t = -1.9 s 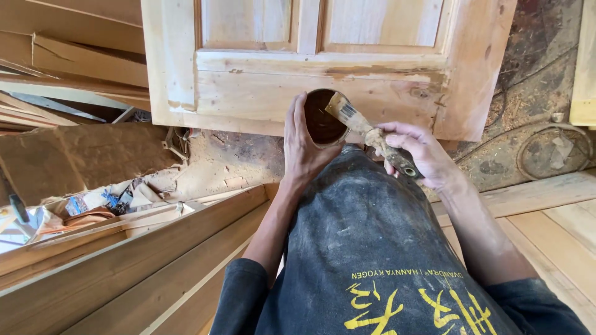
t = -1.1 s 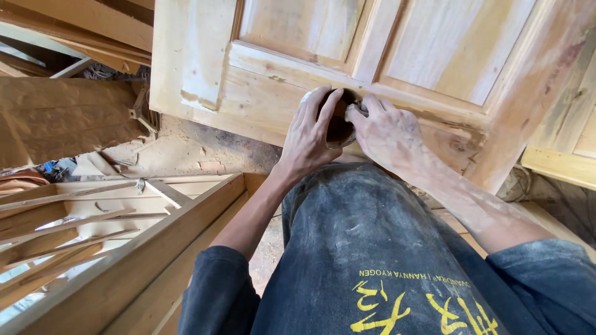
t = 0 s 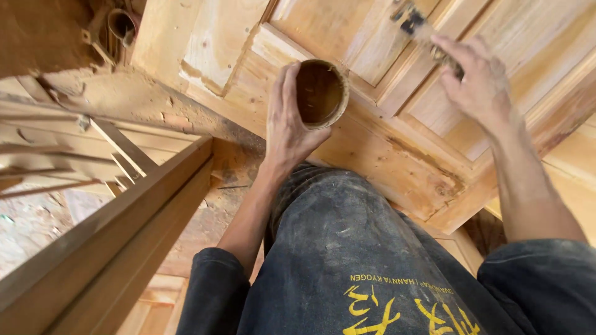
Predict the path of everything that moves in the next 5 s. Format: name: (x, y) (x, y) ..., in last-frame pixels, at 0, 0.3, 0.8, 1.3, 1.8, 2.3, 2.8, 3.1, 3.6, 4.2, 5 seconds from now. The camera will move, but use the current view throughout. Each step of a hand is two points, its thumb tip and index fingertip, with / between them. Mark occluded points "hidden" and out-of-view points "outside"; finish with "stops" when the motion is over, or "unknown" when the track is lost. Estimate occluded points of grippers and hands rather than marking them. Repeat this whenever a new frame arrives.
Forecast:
round white tub of wood filler: (319, 94) (307, 95) (308, 96) (308, 98) (309, 98) (308, 98) (307, 98) (308, 98) (306, 98) (306, 99) (301, 98)
putty knife with crusted handle: (431, 41) (438, 19) (432, 21) (422, 38) (404, 53) (399, 63) (383, 82) (415, 44) (381, 68) (390, 62) (432, 27)
left hand: (325, 125)/(295, 66) (317, 124)/(281, 71) (317, 130)/(288, 78) (317, 130)/(288, 80) (318, 130)/(289, 80) (318, 132)/(289, 80) (317, 130)/(288, 80) (318, 133)/(291, 81) (317, 130)/(289, 81) stops
right hand: (444, 67)/(435, 38) (456, 37)/(439, 13) (446, 41)/(429, 15) (435, 57)/(421, 33) (419, 76)/(406, 53) (413, 86)/(400, 65) (396, 102)/(385, 85) (418, 67)/(413, 40) (381, 86)/(375, 58) (387, 82)/(389, 45) (442, 50)/(430, 18)

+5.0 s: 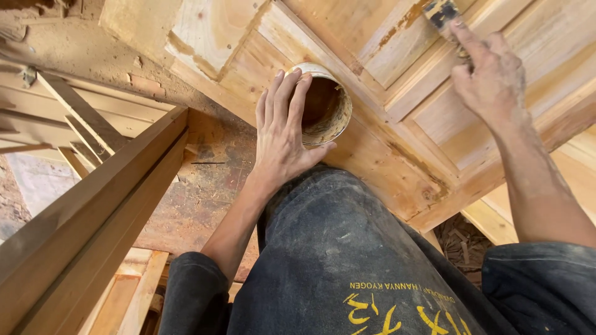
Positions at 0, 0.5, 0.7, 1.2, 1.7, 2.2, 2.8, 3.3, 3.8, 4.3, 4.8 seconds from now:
putty knife with crusted handle: (459, 37) (445, 35) (439, 55) (393, 84) (396, 89) (436, 72) (413, 71) (420, 71) (432, 65) (424, 54) (430, 54)
right hand: (464, 65)/(458, 27) (454, 59)/(441, 24) (450, 79)/(437, 45) (403, 105)/(390, 76) (407, 121)/(392, 91) (437, 63)/(434, 79) (409, 68)/(413, 81) (418, 70)/(431, 81) (427, 62)/(431, 74) (421, 51)/(427, 66) (425, 54)/(436, 67)

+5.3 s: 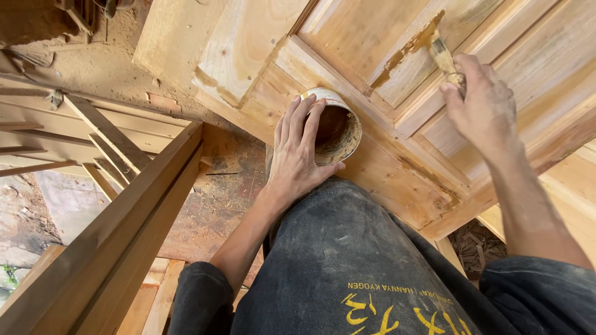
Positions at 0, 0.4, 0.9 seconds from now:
putty knife with crusted handle: (451, 71) (409, 84) (391, 123)
right hand: (444, 86)/(454, 62) (396, 106)/(414, 66) (375, 140)/(385, 102)

